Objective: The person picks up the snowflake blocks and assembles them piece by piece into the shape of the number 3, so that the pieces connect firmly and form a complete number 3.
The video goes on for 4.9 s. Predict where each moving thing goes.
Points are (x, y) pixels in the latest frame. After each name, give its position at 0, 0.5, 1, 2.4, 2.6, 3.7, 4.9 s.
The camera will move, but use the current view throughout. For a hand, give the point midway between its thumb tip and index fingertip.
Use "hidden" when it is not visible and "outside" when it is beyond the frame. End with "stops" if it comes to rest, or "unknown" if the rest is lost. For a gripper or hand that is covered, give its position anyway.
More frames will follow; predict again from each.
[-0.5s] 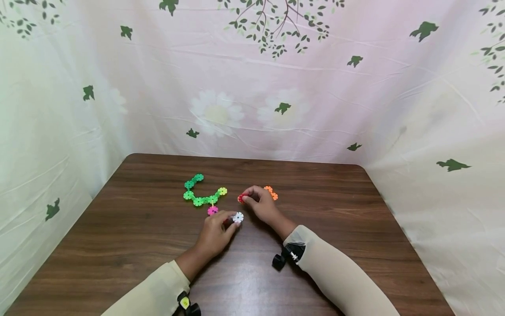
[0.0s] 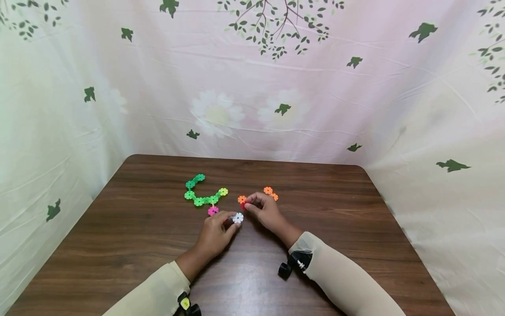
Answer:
right hand: (248, 206) (248, 208) (246, 212) (243, 216) (246, 213) (244, 201) (245, 200)

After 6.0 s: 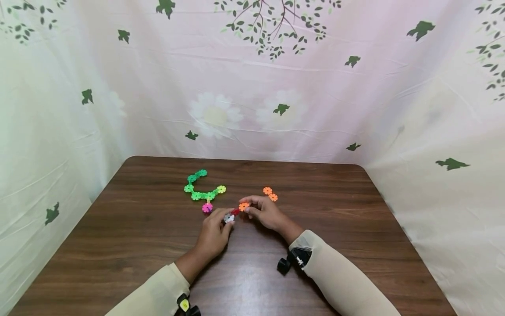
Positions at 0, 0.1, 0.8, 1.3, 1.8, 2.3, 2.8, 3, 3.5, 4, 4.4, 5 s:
red snowflake block: (235, 212) (236, 212) (236, 214) (234, 212) (233, 213) (232, 215) (231, 215) (231, 217) (230, 218) stops
orange snowflake block: (244, 206) (244, 206) (242, 210) (241, 210) (240, 212) (239, 214) (239, 215) (238, 215) (237, 218) stops
right hand: (245, 207) (245, 208) (243, 211) (243, 211) (244, 211) (244, 210) (250, 201) (255, 199) (266, 195) (270, 190) (273, 195) (274, 198)

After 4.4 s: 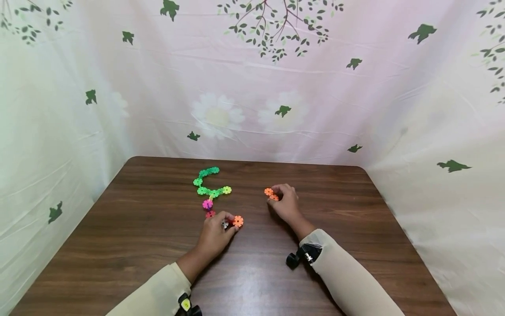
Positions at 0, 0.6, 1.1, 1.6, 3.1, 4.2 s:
orange snowflake block: (274, 197) (274, 198) (274, 198) (272, 198) (249, 211) (245, 216)
right hand: (274, 196) (275, 199) (277, 201) (275, 200) (253, 212) (249, 218)

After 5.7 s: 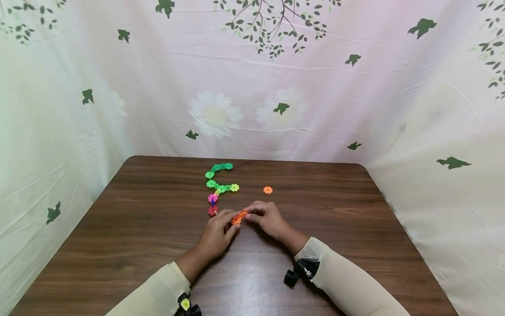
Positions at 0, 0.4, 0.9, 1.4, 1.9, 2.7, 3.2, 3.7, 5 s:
orange snowflake block: (267, 190) (267, 190) (267, 189) (267, 189) (268, 189) (268, 190) (266, 191) (263, 193) (253, 209)
right hand: (247, 215) (252, 208) (262, 197) (268, 189) (268, 189) (270, 191) (268, 192) (264, 193) (254, 212)

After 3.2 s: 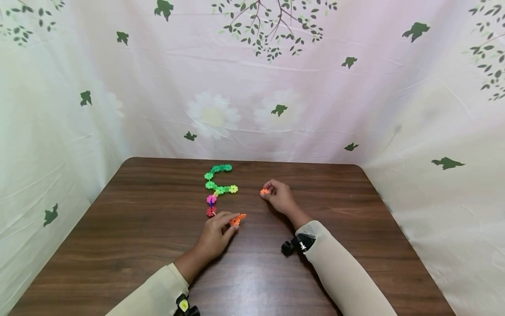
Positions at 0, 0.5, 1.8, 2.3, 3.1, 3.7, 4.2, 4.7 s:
orange snowflake block: (264, 192) (262, 194) (251, 210) (249, 213) (248, 216) stops
left hand: (242, 223) (242, 223) (241, 222) (241, 222) (241, 225) (242, 225) (241, 223) (230, 210)
right hand: (266, 193) (262, 194) (253, 212) (251, 216) (250, 219) (250, 220) (251, 219) (253, 215)

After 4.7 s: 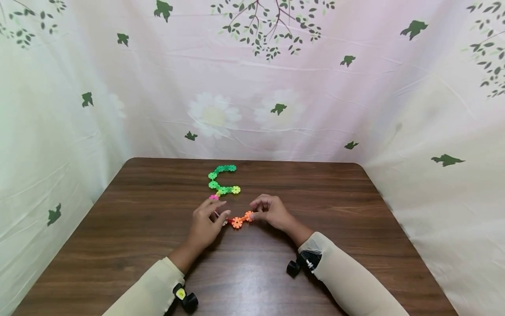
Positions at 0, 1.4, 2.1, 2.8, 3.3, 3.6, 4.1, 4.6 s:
red snowflake block: (230, 220) (230, 221) (230, 221) (230, 221) (230, 220) (231, 221) (231, 223) (240, 225)
orange snowflake block: (237, 223) (237, 223) (237, 223) (237, 223) (237, 222) (238, 223) (238, 224) (248, 225)
left hand: (230, 209) (210, 192) (211, 189) (213, 190) (211, 191) (213, 194) (214, 194) (218, 200)
right hand: (253, 213) (245, 193) (242, 191) (240, 192) (240, 193) (239, 193) (240, 193) (243, 194)

